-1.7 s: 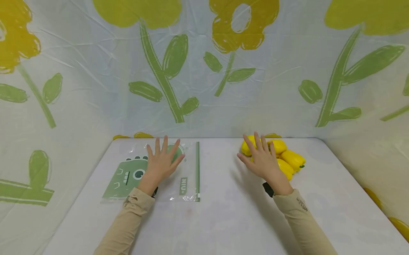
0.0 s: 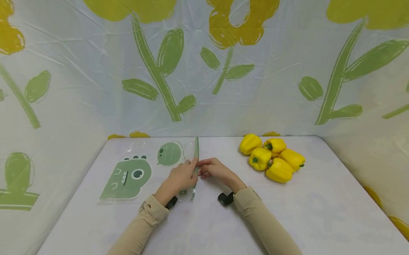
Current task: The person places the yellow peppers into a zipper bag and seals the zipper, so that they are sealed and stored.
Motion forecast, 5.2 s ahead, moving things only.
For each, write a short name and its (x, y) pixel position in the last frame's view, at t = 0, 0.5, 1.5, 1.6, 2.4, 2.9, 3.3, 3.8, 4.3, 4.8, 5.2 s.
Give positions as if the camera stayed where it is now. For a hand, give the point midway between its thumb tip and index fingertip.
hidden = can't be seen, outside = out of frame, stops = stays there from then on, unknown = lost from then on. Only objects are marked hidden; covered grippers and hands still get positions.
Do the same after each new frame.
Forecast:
yellow bell pepper: (250, 145) (250, 145) (250, 145) (248, 145) (234, 148) (226, 153) (224, 150) (205, 152) (197, 155) (194, 152) (191, 151)
right hand: (199, 168) (200, 167) (225, 143) (236, 134) (238, 143) (228, 152) (225, 150) (206, 153) (198, 158) (197, 154) (196, 153)

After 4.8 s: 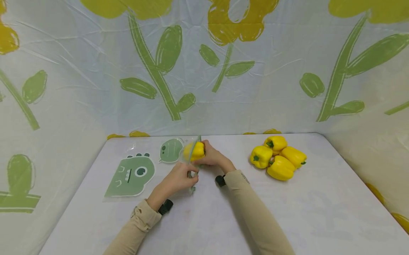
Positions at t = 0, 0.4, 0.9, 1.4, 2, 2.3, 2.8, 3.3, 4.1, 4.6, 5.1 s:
yellow bell pepper: (194, 151) (191, 150) (189, 149) (187, 147) stops
yellow bell pepper: (261, 157) (261, 157) (261, 157) (261, 157) (261, 157) (261, 157) (258, 158) (255, 157) (238, 125) (214, 134) (202, 157)
right hand: (198, 153) (196, 152) (196, 151) (194, 151) (239, 138) (261, 151) (259, 157) (257, 155) (241, 127) (220, 135) (207, 157)

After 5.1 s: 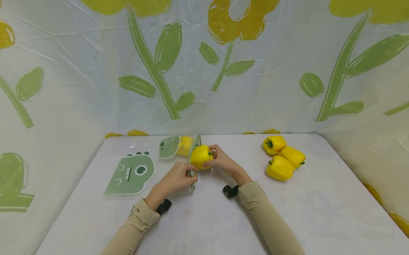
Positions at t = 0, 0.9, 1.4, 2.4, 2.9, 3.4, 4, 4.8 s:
yellow bell pepper: (201, 157) (194, 160) (192, 161) (176, 158) stops
right hand: (206, 157) (199, 157) (204, 158) (195, 161) (198, 156) (204, 151) (245, 131) (272, 145)

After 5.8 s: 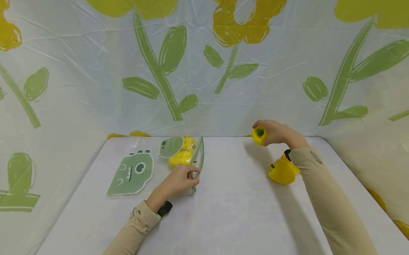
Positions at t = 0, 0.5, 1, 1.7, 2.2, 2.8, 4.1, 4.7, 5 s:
yellow bell pepper: (261, 135) (244, 123) (219, 143) (200, 153) (197, 151) (191, 148) stops
right hand: (260, 136) (245, 120) (224, 141) (203, 153) (200, 151) (197, 151) (260, 135) (277, 170) (278, 172)

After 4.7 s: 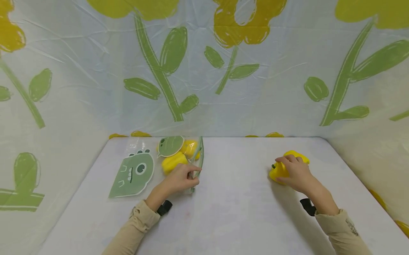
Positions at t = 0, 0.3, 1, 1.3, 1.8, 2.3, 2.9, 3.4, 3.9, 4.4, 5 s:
yellow bell pepper: (281, 171) (280, 171) (278, 172) (273, 164) (250, 138) (225, 134) (204, 159) (198, 163) (197, 163) (192, 164) (180, 161)
right hand: (278, 170) (279, 172) (279, 173) (274, 164) (252, 135) (227, 135) (205, 158) (202, 161) (206, 163) (205, 167) (197, 167)

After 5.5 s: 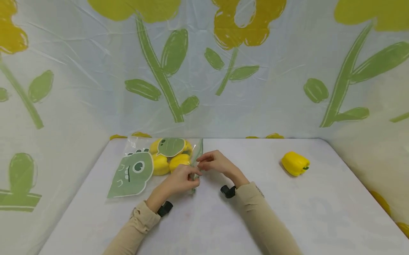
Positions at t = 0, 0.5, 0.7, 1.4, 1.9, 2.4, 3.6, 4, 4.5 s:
yellow bell pepper: (295, 164) (295, 164) (295, 164) (295, 165) (286, 166) (285, 166) (215, 152) (206, 158) (201, 157)
right hand: (200, 164) (257, 140) (281, 144) (298, 163) (288, 164) (285, 167) (216, 148) (207, 154) (208, 154)

